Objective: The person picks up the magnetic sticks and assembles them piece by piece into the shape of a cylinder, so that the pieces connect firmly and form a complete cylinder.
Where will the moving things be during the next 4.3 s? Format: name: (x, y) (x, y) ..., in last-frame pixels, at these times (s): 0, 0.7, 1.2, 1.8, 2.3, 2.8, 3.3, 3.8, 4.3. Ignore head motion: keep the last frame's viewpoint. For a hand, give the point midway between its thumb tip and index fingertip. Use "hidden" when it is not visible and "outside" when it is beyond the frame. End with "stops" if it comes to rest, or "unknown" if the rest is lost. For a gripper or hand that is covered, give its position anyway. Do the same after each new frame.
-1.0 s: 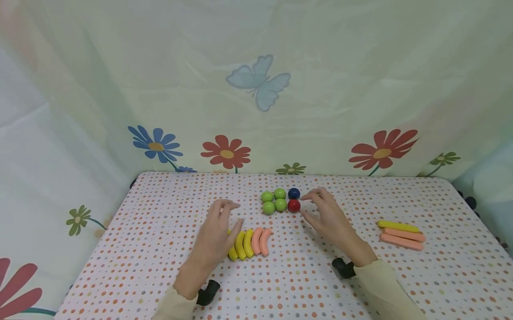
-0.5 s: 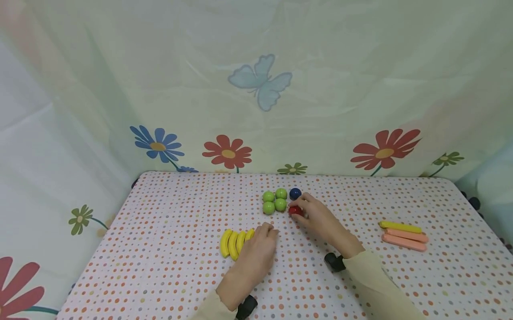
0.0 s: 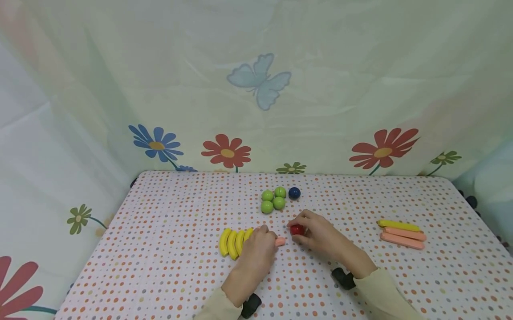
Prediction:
red magnetic ball: (297, 230) (295, 240) (305, 244) (335, 253) (336, 251) (327, 242) (322, 239) stops
green magnetic ball: (279, 204) (279, 204) (279, 204) hidden hidden (282, 242) (286, 236) stops
curved pink magnetic stick: (278, 242) (280, 242) (289, 243) (314, 252) (315, 251) (307, 238) (303, 232) stops
left hand: (285, 247) (290, 246) (295, 242) (292, 202) (294, 219) (293, 244) (297, 238) stops
right hand: (302, 232) (300, 243) (308, 248) (338, 258) (338, 255) (333, 245) (328, 241) (328, 242) (325, 238)

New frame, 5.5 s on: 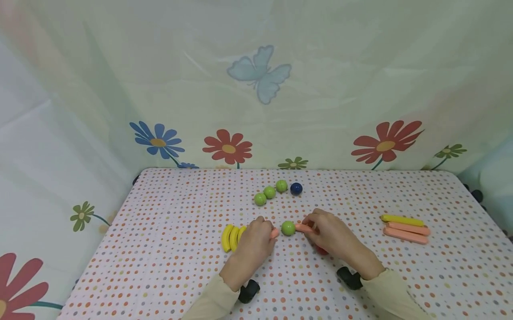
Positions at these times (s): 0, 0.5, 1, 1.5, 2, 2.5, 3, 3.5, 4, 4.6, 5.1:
red magnetic ball: (322, 250) (322, 248) (324, 250) (325, 253) (344, 272) (349, 281) (336, 269) (322, 261) (320, 262) stops
green magnetic ball: (288, 228) (288, 227) (288, 227) (291, 227) (316, 235) (324, 241) (315, 231) (311, 224) stops
green magnetic ball: (260, 199) (260, 199) (260, 199) (260, 199) (260, 198) (260, 207) (268, 224) (278, 223) stops
curved pink magnetic stick: (305, 229) (306, 227) (305, 228) (317, 238) (330, 249) (344, 260) (333, 252) (326, 246) stops
curved pink magnetic stick: (274, 234) (277, 230) (277, 230) (277, 229) (296, 235) (303, 238) (295, 228) (292, 218) stops
curved yellow magnetic stick: (250, 237) (250, 237) (250, 237) (250, 237) (250, 237) (250, 237) hidden hidden hidden (259, 242) (273, 248)
left hand: (284, 238) (287, 234) (287, 235) (287, 230) (273, 194) (273, 207) (280, 225) (288, 231) (284, 222) (268, 233) (285, 244)
right hand: (310, 230) (311, 227) (309, 228) (299, 230) (322, 239) (329, 245) (321, 234) (318, 225) stops

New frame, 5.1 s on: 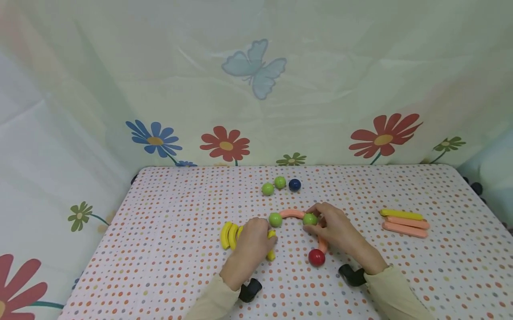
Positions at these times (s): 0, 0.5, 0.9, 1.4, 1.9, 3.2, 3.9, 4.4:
red magnetic ball: (317, 257) (316, 258) (315, 259) (305, 260) (277, 254) (266, 247) stops
green magnetic ball: (310, 220) (310, 220) (310, 221) (312, 224) (307, 235) (303, 246) stops
curved pink magnetic stick: (323, 242) (322, 243) (322, 242) hidden hidden (286, 258) stops
curved pink magnetic stick: (293, 213) (293, 211) (294, 212) (296, 213) (296, 218) hidden hidden (295, 225)
curved yellow magnetic stick: (271, 245) (272, 236) (272, 236) (271, 235) (269, 231) (266, 226) stops
left hand: (284, 241) (284, 232) (284, 231) (286, 229) (284, 226) stops
right hand: (317, 222) (317, 222) (320, 249) (311, 265) (286, 256) (290, 222) (289, 220) (312, 257)

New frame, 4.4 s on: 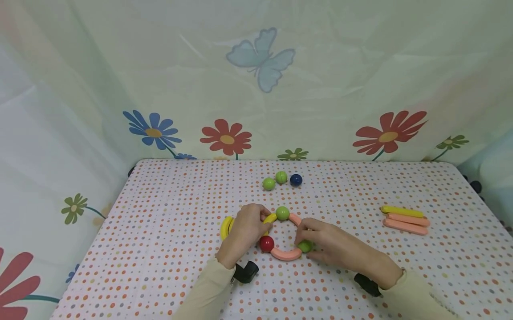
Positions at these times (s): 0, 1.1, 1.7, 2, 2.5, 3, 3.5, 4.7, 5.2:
straight yellow magnetic stick: (402, 212) (399, 211) (388, 203) (334, 199) (284, 197) stops
straight pink magnetic stick: (409, 220) (409, 220) (409, 220) (409, 220) (409, 220) (409, 220) (409, 220) (381, 209) (313, 233)
right hand: (313, 253) (403, 205) (398, 206) (343, 202) (294, 196) (296, 200) (333, 200) (384, 210) (325, 233)

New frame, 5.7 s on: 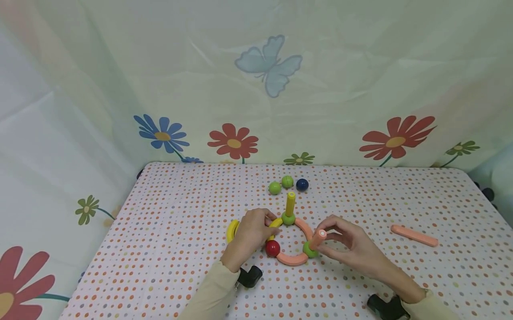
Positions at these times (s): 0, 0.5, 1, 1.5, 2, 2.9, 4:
straight pink magnetic stick: (414, 236) (415, 236) (416, 236) (406, 235) (349, 199) (269, 239) (274, 239)
right hand: (328, 239) (384, 235) (423, 232) (412, 233) (356, 202) (275, 243) (328, 173)

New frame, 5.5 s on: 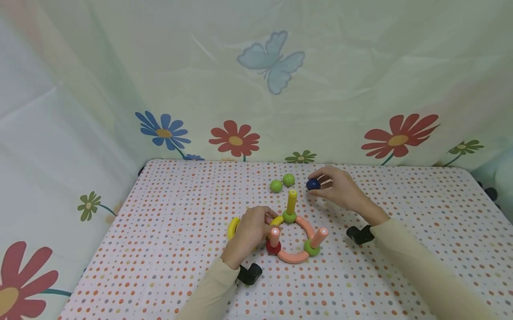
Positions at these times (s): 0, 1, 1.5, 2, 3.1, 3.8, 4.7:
dark blue magnetic ball: (313, 185) (295, 187) stops
green magnetic ball: (289, 180) (289, 180) (289, 180) hidden (319, 211) (330, 226) (327, 228)
right hand: (320, 187) (302, 192) (307, 177) (305, 192) (326, 212) (337, 237) (330, 236)

